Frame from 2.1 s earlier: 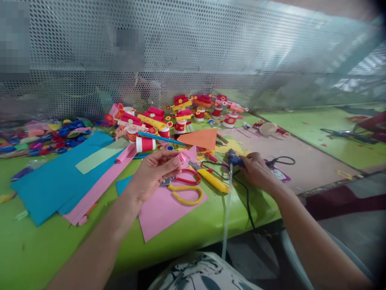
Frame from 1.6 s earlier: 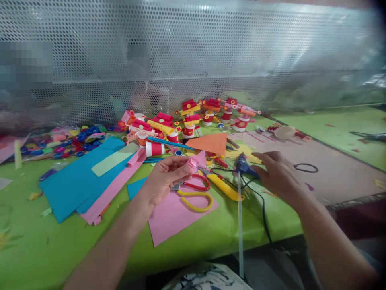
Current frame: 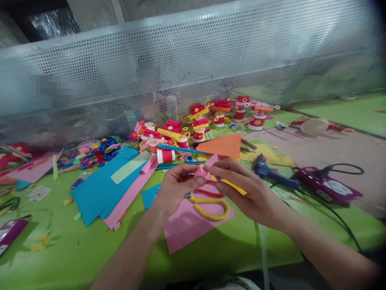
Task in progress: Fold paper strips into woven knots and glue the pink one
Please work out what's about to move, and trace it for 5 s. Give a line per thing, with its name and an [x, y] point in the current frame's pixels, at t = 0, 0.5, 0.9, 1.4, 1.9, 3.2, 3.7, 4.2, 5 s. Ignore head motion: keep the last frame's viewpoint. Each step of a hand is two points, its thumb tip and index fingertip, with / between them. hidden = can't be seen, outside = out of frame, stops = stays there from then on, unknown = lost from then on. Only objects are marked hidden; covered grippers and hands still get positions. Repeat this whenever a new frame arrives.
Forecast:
pink woven paper knot: [204, 173] [201, 174] [203, 177] [207, 171] [208, 174] [202, 170] [240, 156] [231, 167] hidden
left hand: [206, 180]/[199, 169] [206, 181]/[198, 172] [208, 184]/[202, 174] [209, 184]/[203, 165] [209, 184]/[205, 175] [199, 173]/[197, 166] [171, 156]/[167, 160] [162, 151]/[169, 168] [144, 154]/[132, 168]
right hand: [221, 184]/[204, 170] [218, 183]/[201, 172] [212, 180]/[201, 177] [213, 175]/[203, 169] [213, 178]/[208, 174] [205, 170]/[202, 171] [247, 157]/[244, 158] [235, 169]/[237, 169] unknown

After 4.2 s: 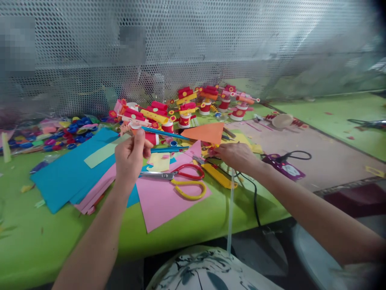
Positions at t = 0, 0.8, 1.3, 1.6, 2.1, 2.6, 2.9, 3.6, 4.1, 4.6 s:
left hand: [143, 129]/[151, 150] [123, 134]/[108, 148] [139, 133]/[135, 131] [139, 134]/[137, 132] [146, 141]/[148, 140] [157, 156]/[151, 162] [153, 158]/[152, 161] [155, 155]/[157, 155] [152, 145]/[148, 155] [160, 151]/[157, 156]

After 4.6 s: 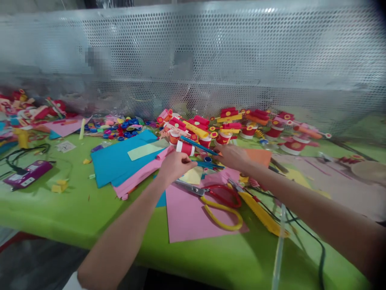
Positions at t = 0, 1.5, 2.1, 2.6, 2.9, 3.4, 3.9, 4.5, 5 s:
blue paper strip: [199, 147] [210, 158] [206, 151] [211, 150] [216, 144] [215, 135] [217, 125] [246, 128] [234, 136]
blue paper strip: [204, 165] [210, 160] [220, 153] [228, 151] [219, 141] [198, 147] [192, 139] [228, 148] [215, 144]
left hand: [196, 163]/[191, 168] [212, 154]/[203, 155] [204, 152]/[194, 157] [210, 154]/[199, 158] [213, 153]/[204, 162] [225, 163]/[218, 163] [212, 150]/[212, 157] [217, 161]/[212, 160] [216, 161]/[211, 160]
right hand: [214, 156]/[215, 150] [298, 260]/[278, 246] [277, 249]/[262, 239] [286, 239]/[264, 223] [228, 177]/[222, 179] [223, 164]/[229, 177] [217, 155]/[214, 160] [215, 169]/[208, 160] [219, 164]/[213, 160]

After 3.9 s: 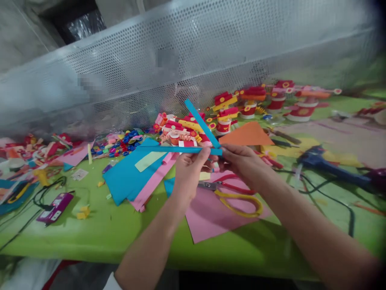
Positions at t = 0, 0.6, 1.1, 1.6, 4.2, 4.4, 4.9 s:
blue paper strip: [203, 125] [220, 119] [212, 132] [228, 122] [245, 127] [235, 128] [281, 104]
blue paper strip: [178, 150] [184, 154] [180, 152] [181, 153] [190, 141] [188, 144] [141, 140]
left hand: [210, 146]/[213, 152] [219, 155]/[215, 154] [218, 155]/[214, 155] [221, 157]/[218, 158] [197, 150]/[178, 131] [204, 147]/[205, 148] [177, 137]/[174, 143]
right hand: [217, 149]/[216, 154] [219, 163]/[210, 156] [221, 157]/[216, 154] [226, 152]/[225, 153] [220, 160]/[218, 155] [221, 162]/[218, 156] [236, 142]/[236, 146]

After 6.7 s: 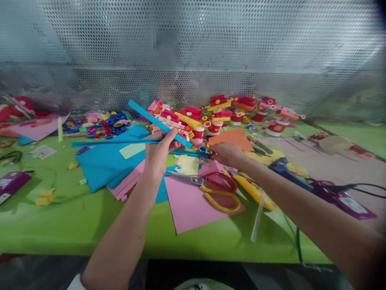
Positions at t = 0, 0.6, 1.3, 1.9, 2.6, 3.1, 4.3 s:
blue paper strip: [160, 125] [164, 127] [175, 134] [177, 130] [149, 123] [148, 125] [176, 132]
blue paper strip: [116, 143] [120, 142] [143, 149] [144, 152] [112, 154] [109, 153] [137, 141]
blue paper strip: [190, 153] [200, 150] [185, 120] [184, 127] [153, 119] [150, 120] [188, 133]
blue paper strip: [189, 155] [189, 155] [189, 155] [189, 155] [189, 155] [184, 152] [192, 137]
left hand: [179, 128]/[174, 139] [182, 132]/[177, 140] [196, 137]/[193, 142] [199, 138]/[198, 141] [174, 127]/[170, 134] [173, 126]/[168, 133] [194, 141]/[188, 142]

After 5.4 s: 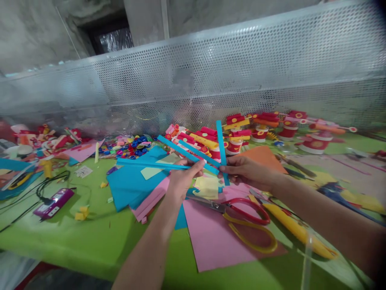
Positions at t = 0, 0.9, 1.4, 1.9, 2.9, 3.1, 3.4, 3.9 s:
blue paper strip: [188, 155] [184, 153] [184, 154] [182, 153] [183, 153] [193, 157] [197, 159] [205, 153]
blue paper strip: [153, 164] [145, 166] [146, 165] [144, 165] [145, 165] [154, 170] [165, 171] [174, 176]
blue paper strip: [200, 155] [232, 165] [230, 159] [235, 168] stops
blue paper strip: [223, 152] [245, 161] [225, 163] [227, 162] [234, 167] stops
left hand: [205, 159]/[200, 165] [207, 161]/[200, 165] [206, 161]/[199, 166] [201, 159]/[196, 164] [204, 160]/[197, 165] [212, 165]/[203, 168] [219, 169]/[210, 173] [224, 167]/[229, 175]
right hand: [219, 170]/[221, 173] [245, 173]/[249, 175] [239, 173]/[239, 168] [242, 172]/[241, 166] [245, 170]/[248, 167] [249, 163]/[253, 172] [222, 181]/[220, 175] [231, 178]/[231, 179]

